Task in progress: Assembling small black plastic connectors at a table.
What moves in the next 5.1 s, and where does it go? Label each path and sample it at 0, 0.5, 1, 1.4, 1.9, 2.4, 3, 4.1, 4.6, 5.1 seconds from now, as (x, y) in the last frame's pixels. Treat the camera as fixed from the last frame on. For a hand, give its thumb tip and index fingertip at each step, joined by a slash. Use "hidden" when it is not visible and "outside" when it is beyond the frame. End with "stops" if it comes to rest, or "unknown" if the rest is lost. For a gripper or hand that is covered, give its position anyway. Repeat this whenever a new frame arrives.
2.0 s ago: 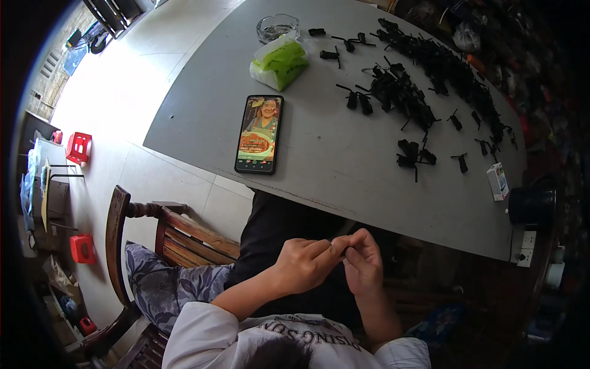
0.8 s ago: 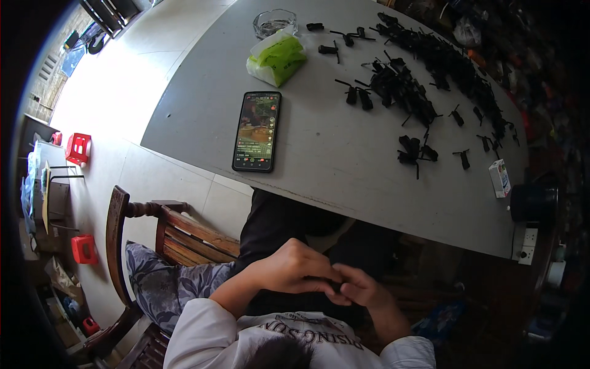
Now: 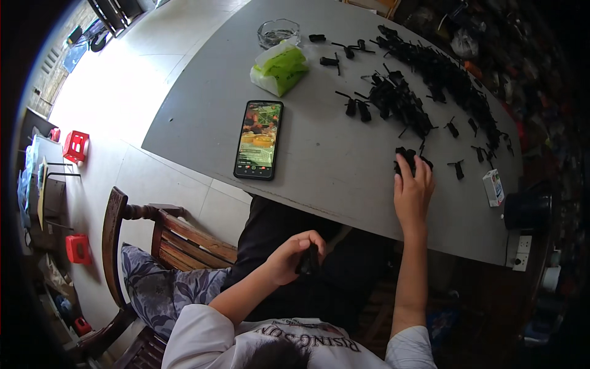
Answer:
black plastic connector: (401, 152) (348, 216) (339, 267) (340, 273) (341, 275) (329, 295) (312, 261) hidden hidden hidden
black plastic connector: (398, 168) (398, 168) (398, 168) (398, 168) (398, 168) (398, 168) (389, 191) (357, 263) (350, 273) (351, 278)
left hand: (305, 240)/(320, 251) (328, 246)/(332, 235) (334, 278)/(342, 261) (340, 282)/(349, 262) (339, 284)/(343, 265) (323, 303)/(332, 289) (321, 246)/(317, 246) (335, 271)/(350, 253) (334, 276)/(349, 261) (340, 290)/(344, 273)
right hand: (400, 174)/(402, 165) (364, 232)/(367, 232) (341, 274)/(345, 267) (350, 267)/(349, 262) (354, 267)/(339, 262) (328, 299)/(324, 288) (395, 198)/(396, 188) (350, 266)/(355, 257) (352, 263)/(351, 261) (357, 276)/(338, 272)

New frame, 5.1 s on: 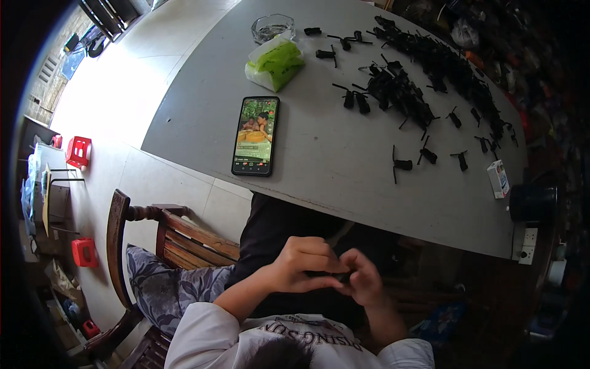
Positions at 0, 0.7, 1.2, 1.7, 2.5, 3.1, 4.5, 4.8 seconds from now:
black plastic connector: (343, 278) (331, 247) hidden hidden hidden hidden hidden hidden
black plastic connector: (403, 164) (403, 164) (339, 236) (334, 277) (342, 260) (339, 257) hidden hidden
black plastic connector: (429, 155) (429, 155) (429, 155) (429, 155) (429, 155) (429, 155) (344, 259) (345, 267)
left hand: (340, 287)/(345, 269) (335, 258)/(343, 243) (330, 241)/(337, 222) (330, 285)/(333, 274) (332, 265)/(338, 253) (332, 265)/(338, 250) (339, 265)/(341, 253) (345, 277)/(351, 260)
right hand: (357, 272)/(339, 268) (375, 197)/(384, 186) (354, 239)/(352, 242) (339, 286)/(326, 273) (350, 270)/(358, 245) (345, 250)/(349, 247) (346, 260)/(348, 251) (360, 257)/(357, 254)

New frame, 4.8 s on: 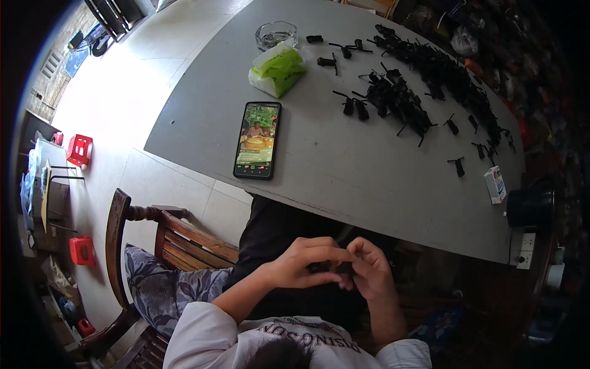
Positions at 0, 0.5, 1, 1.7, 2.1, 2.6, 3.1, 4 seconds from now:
black plastic connector: (343, 268) (340, 273) (320, 260) (307, 253) (312, 255) hidden hidden hidden
black plastic connector: (361, 111) (361, 111) (361, 111) (380, 174) (394, 187) (337, 242) (336, 261) (340, 269)
black plastic connector: (348, 106) (348, 106) (348, 106) (367, 163) stops
left hand: (343, 278)/(349, 261) (338, 286)/(341, 268) (321, 274)/(321, 260) (318, 230)/(320, 254) (324, 231)/(328, 243) (327, 243)/(332, 242) (332, 269)/(336, 255) (338, 278)/(341, 261)
right hand: (358, 259)/(355, 256) (351, 264)/(339, 264) (324, 262)/(323, 249) (377, 176)/(385, 160) (387, 200)/(397, 175) (360, 251)/(350, 233) (340, 270)/(343, 258) (365, 257)/(345, 258)

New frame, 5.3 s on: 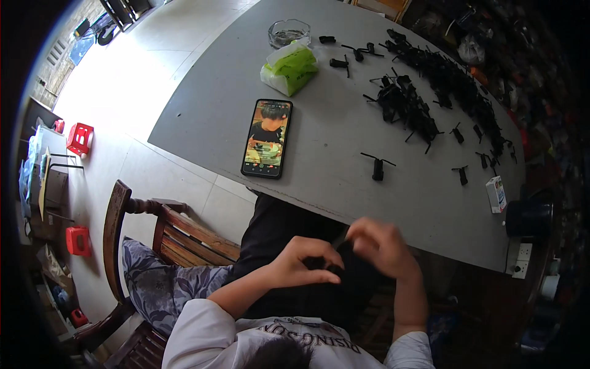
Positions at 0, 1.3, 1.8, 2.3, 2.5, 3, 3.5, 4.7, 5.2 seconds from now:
black plastic connector: (378, 170) (347, 267) (352, 264) (354, 270) (351, 275) (341, 294) hidden hidden hidden
black plastic connector: (463, 176) (463, 176) (463, 176) (463, 176) (463, 176) (463, 176) (463, 176) (353, 269) (354, 261)
left hand: (337, 283)/(338, 268) (339, 270)/(345, 258) (345, 273)/(351, 257) (350, 281)/(349, 262) (346, 284)/(347, 267) (333, 302)/(334, 287) (336, 279)/(344, 263) (343, 272)/(355, 258) (347, 272)/(358, 252)
right hand: (351, 245)/(356, 237) (355, 278)/(351, 262) (360, 261)/(361, 257) (370, 262)/(355, 261) (355, 270)/(349, 266) (339, 301)/(333, 301) (402, 218)/(405, 202) (354, 281)/(357, 260) (364, 258)/(363, 256)

